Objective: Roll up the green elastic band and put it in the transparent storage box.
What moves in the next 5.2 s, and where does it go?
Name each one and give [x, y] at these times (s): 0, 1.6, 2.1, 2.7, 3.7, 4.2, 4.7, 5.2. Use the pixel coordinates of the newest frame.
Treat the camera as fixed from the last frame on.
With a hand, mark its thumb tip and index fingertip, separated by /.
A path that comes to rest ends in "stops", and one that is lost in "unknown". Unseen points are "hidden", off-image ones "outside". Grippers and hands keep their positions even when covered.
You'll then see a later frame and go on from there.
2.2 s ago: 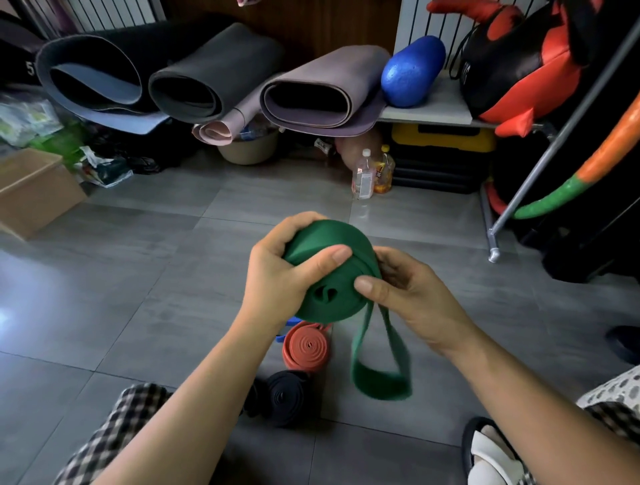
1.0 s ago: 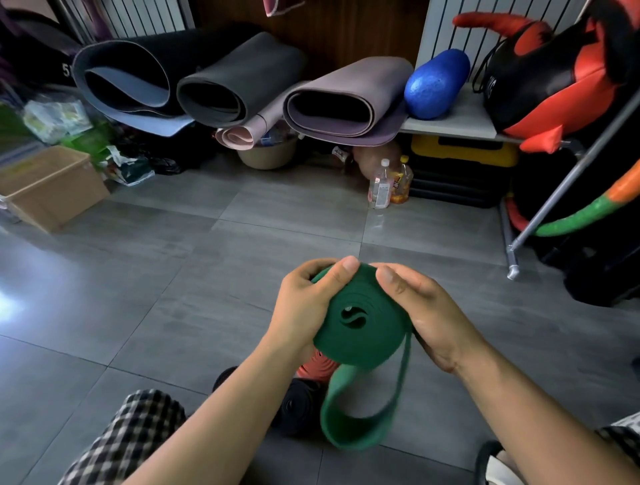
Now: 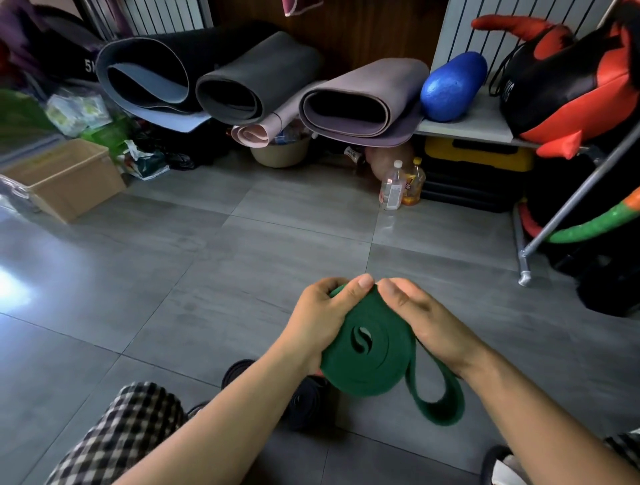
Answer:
green elastic band: [364, 341] hidden hidden hidden hidden outside outside outside

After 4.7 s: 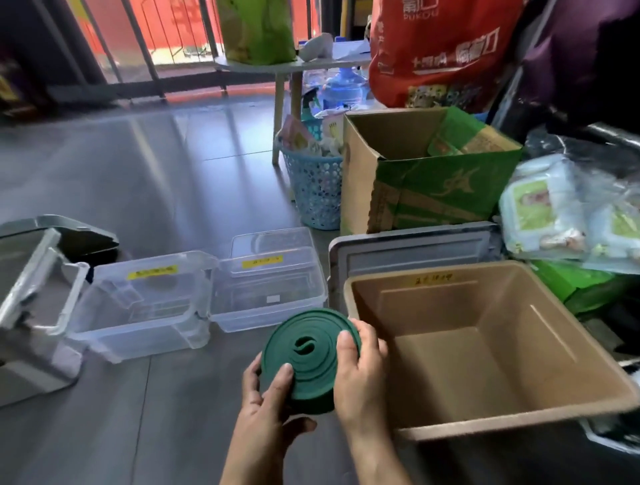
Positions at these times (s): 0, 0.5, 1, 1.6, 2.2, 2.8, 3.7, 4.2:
green elastic band: [308, 356] [279, 345] [264, 356] [250, 279] [265, 282] [276, 293] [275, 289] [271, 286]
left hand: [290, 366]/[280, 347] [234, 346]/[241, 331] [220, 365]/[225, 365] [225, 290]/[231, 284] [260, 286]/[258, 282] [268, 304]/[255, 298] [258, 293]/[248, 282] [251, 286]/[238, 275]
right hand: [344, 328]/[340, 312] [297, 322]/[303, 315] [268, 333]/[274, 323] [264, 251]/[270, 250] [276, 265]/[288, 265] [281, 279]/[289, 278] [281, 276]/[296, 258] [289, 262]/[294, 248]

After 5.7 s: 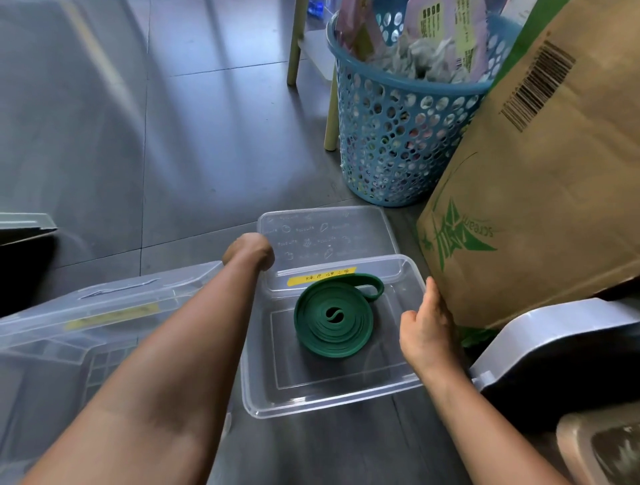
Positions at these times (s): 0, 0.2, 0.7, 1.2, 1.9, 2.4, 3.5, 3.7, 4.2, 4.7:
transparent plastic box lid: [328, 238] [325, 238] [318, 228] [342, 316] [342, 326] [346, 333] [340, 331] [340, 330] [345, 330] [342, 323]
left hand: [254, 263]/[251, 261] [259, 255]/[262, 255] [238, 249]/[253, 242] [266, 362]/[245, 324] [250, 387]/[237, 349] [259, 404]/[254, 413] [312, 329]/[263, 290] [309, 338]/[267, 290] [313, 358]/[279, 315] [313, 359]/[282, 326]
right hand: [414, 310]/[431, 273] [413, 310]/[430, 275] [438, 275]/[450, 262] [430, 318]/[441, 299] [443, 314]/[436, 303] [435, 320]/[427, 310] [417, 300]/[433, 273] [416, 298]/[432, 272] [391, 331]/[401, 297] [386, 352]/[397, 318]

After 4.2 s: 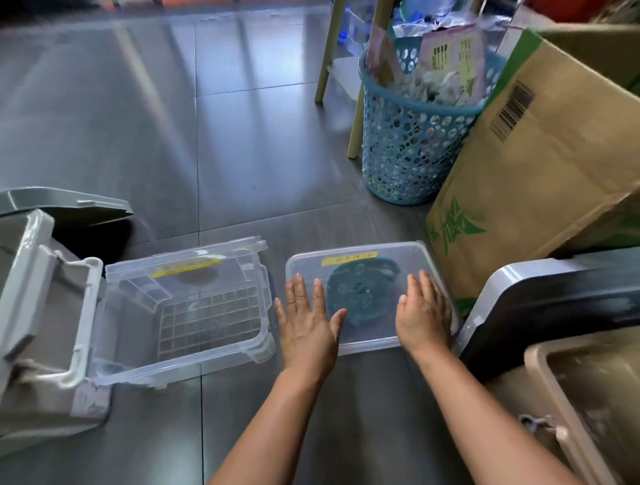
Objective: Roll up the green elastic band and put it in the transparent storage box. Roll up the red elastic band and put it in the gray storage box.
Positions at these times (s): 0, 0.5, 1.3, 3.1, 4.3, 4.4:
right hand: [404, 294]/[412, 271] [400, 310]/[409, 287] unknown

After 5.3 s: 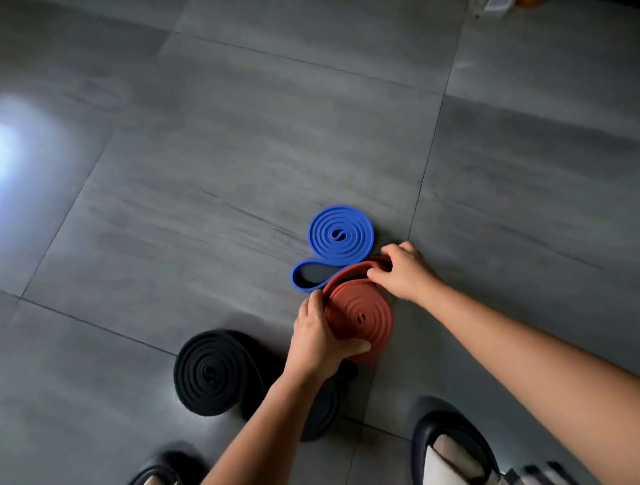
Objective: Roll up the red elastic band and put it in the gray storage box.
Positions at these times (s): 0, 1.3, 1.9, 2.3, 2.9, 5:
left hand: [368, 345]/[323, 285] [364, 348]/[331, 276] [351, 304]/[323, 313] [357, 288]/[324, 302] [353, 286]/[332, 274] unknown
right hand: [366, 266]/[380, 247] [377, 277]/[371, 271] [362, 297]/[379, 278] [373, 288]/[383, 274] [373, 273]/[387, 259] unknown

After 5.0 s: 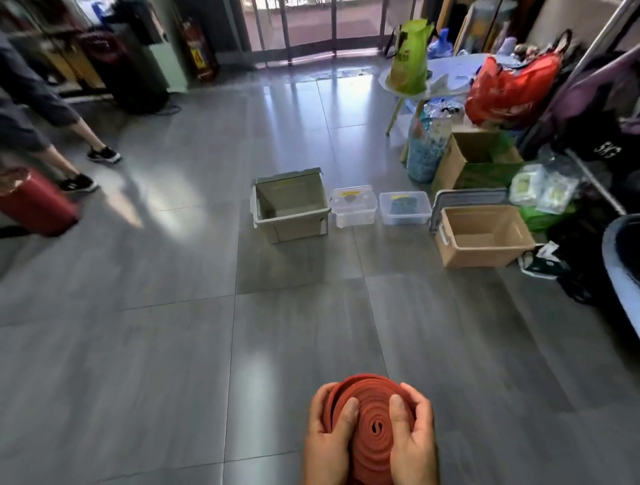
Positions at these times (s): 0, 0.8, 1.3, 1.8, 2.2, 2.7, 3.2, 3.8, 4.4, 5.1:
red elastic band: [372, 427] [314, 203] [303, 171] [305, 168] [289, 189] [291, 202] [281, 212] stops
left hand: [362, 398]/[344, 387] [306, 201]/[297, 194] [300, 163]/[293, 174] [303, 151]/[294, 164] [285, 178]/[279, 185] [288, 194]/[282, 200] [279, 207]/[279, 213] [273, 215]/[270, 221] [274, 223]/[275, 225] [273, 221]/[273, 221]
right hand: [380, 391]/[386, 380] [322, 187]/[323, 181] [304, 156]/[312, 164] [311, 172]/[312, 164] [294, 184]/[295, 182] [293, 190]/[297, 194] [279, 205]/[286, 205] stops

